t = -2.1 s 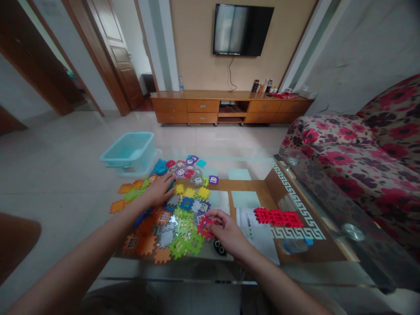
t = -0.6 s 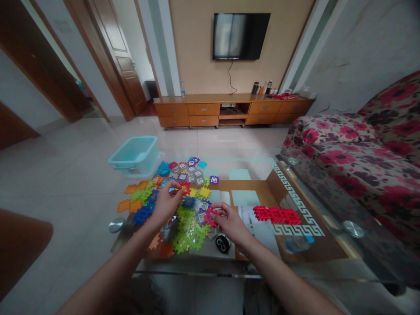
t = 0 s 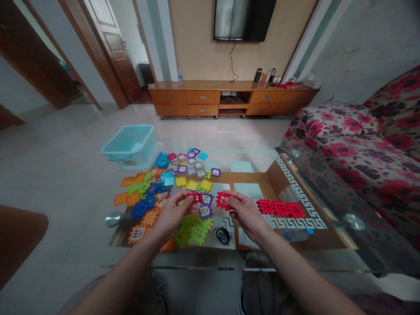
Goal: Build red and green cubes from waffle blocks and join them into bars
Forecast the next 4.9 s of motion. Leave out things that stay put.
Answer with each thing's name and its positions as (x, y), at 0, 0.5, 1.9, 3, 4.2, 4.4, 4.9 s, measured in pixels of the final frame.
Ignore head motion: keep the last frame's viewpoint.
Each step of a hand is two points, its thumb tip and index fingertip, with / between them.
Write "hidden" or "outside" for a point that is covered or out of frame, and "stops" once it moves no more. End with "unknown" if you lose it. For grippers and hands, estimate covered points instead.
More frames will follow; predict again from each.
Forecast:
red waffle block: (223, 200) (221, 204) (213, 211) (210, 217) stops
red waffle block: (195, 198) (200, 201) (209, 215) (209, 217) stops
left hand: (194, 196)/(193, 198) (201, 204)/(196, 190) (209, 214)/(209, 208) (212, 223)/(209, 211) (213, 227)/(213, 227) (213, 227)/(212, 228) (212, 224)/(212, 225)
right hand: (224, 198)/(223, 193) (222, 200)/(222, 195) (214, 211)/(212, 205) (213, 229)/(205, 208) (214, 231)/(208, 211) stops

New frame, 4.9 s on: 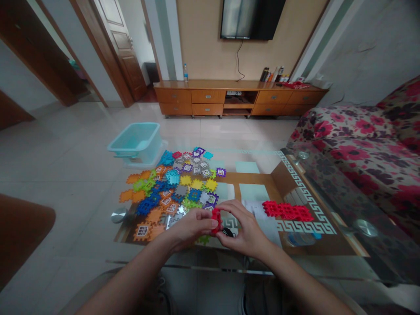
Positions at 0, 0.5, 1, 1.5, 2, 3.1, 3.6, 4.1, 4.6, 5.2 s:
red waffle block: (218, 220) (220, 221) (215, 230) (213, 227) (211, 227) (229, 205) (221, 210) (221, 211) (220, 215) (220, 219)
red waffle block: (215, 219) (218, 221) (214, 230) (212, 227) (211, 226) (228, 205) (220, 210) (220, 211) hidden hidden
red waffle block: (177, 156) (177, 156) (177, 156) (180, 154) (179, 156) (198, 216) (205, 206) (209, 212) (212, 218) (213, 222)
left hand: (219, 225)/(219, 225) (218, 226)/(221, 221) (182, 174)/(181, 170) (185, 162)/(182, 159) (182, 162)/(181, 161) (204, 211)/(198, 207) (208, 203)/(212, 200) (210, 205)/(214, 204) (216, 217)/(219, 207) (217, 222)/(217, 212)
right hand: (221, 232)/(216, 209) (224, 231)/(218, 211) (221, 239)/(212, 219) (218, 236)/(211, 215) (216, 238)/(209, 217) (236, 201)/(224, 205) (222, 220)/(220, 205) (225, 222)/(221, 203) (223, 226)/(218, 206) (224, 232)/(217, 209)

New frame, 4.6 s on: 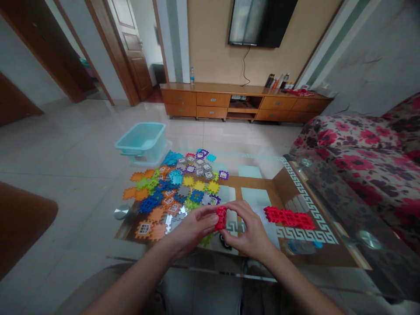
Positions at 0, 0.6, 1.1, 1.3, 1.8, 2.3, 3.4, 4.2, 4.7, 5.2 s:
red waffle block: (222, 217) (223, 221) (221, 222) (222, 221) (223, 220) (221, 224) (222, 225) (224, 228) (219, 227) (216, 228)
red waffle block: (219, 218) (219, 222) (218, 221) (219, 221) (221, 220) (220, 223) (221, 225) (225, 229) (222, 223) (219, 222)
left hand: (219, 219)/(222, 209) (220, 223)/(219, 214) (221, 223)/(217, 213) (222, 224)/(218, 213) (223, 229)/(224, 216) (223, 232)/(224, 219) (222, 232)/(223, 223) (197, 174)/(196, 174) (193, 155)/(187, 152) unknown
right hand: (226, 228)/(222, 208) (226, 234)/(220, 211) (223, 233)/(218, 210) (224, 233)/(219, 210) (227, 231)/(222, 210) (226, 235)/(218, 212) (227, 235)/(219, 214) (230, 235)/(222, 214) (222, 235)/(217, 215) (219, 236)/(213, 215)

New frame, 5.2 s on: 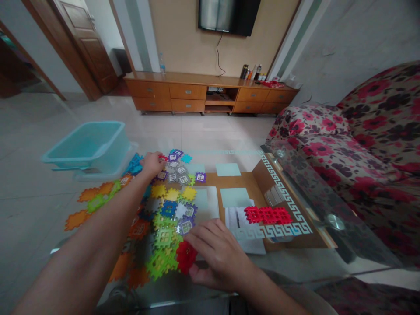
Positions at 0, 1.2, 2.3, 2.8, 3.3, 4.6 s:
red waffle block: (187, 255) (182, 259) (191, 249) (192, 250) (193, 248) (201, 234)
red waffle block: (185, 255) (180, 259) (189, 249) (190, 251) (191, 248) (197, 235)
red waffle block: hidden (154, 194) (136, 201) (145, 206) (141, 211) (174, 251)
right hand: (192, 264)/(183, 239) (188, 269)/(178, 246) (200, 256)/(189, 236) (200, 258)/(188, 237) (201, 256)/(191, 235) (198, 248)/(194, 228)

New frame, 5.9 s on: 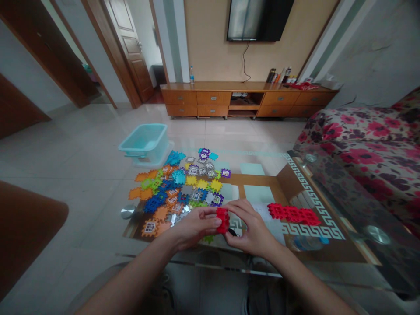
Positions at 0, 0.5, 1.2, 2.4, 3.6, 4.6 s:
red waffle block: (225, 220) (223, 222) (222, 222) (229, 221) (333, 216) hidden
red waffle block: (220, 220) (220, 222) (219, 222) (224, 221) (329, 216) hidden
row of red waffle blocks: (293, 214) (293, 214) (293, 214) (293, 214) (293, 214) (304, 216)
left hand: (222, 223)/(226, 213) (223, 228)/(226, 217) (223, 226)/(225, 216) (223, 224)/(226, 211) (278, 225)/(275, 206) (290, 224)/(282, 207)
right hand: (230, 231)/(221, 210) (228, 234)/(219, 212) (225, 234)/(218, 212) (231, 232)/(222, 213) (334, 224)/(330, 220) (325, 225)/(318, 219)

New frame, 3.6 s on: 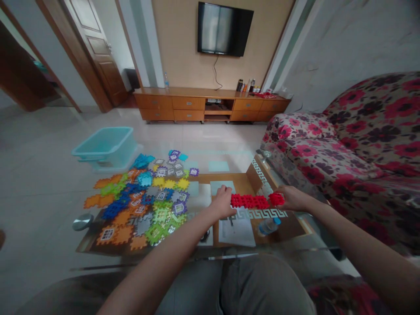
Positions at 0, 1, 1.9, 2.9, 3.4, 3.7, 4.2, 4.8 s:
row of red waffle blocks: (250, 201) (257, 202) (255, 202) (248, 195) (241, 183) (239, 177) (236, 171) (236, 172)
left hand: (236, 213)/(234, 197) (246, 211)/(241, 197) (234, 210)/(236, 198) (231, 201)/(231, 198) (226, 188)/(226, 187) (225, 183)/(226, 182) (221, 175)/(223, 174) (221, 177)/(222, 173)
right hand: (278, 206)/(276, 203) (273, 208)/(269, 204) (270, 207)/(263, 200) (266, 201)/(258, 194) (258, 189)/(252, 184) (254, 183)/(250, 180) (250, 175)/(248, 173) (250, 178)/(244, 168)

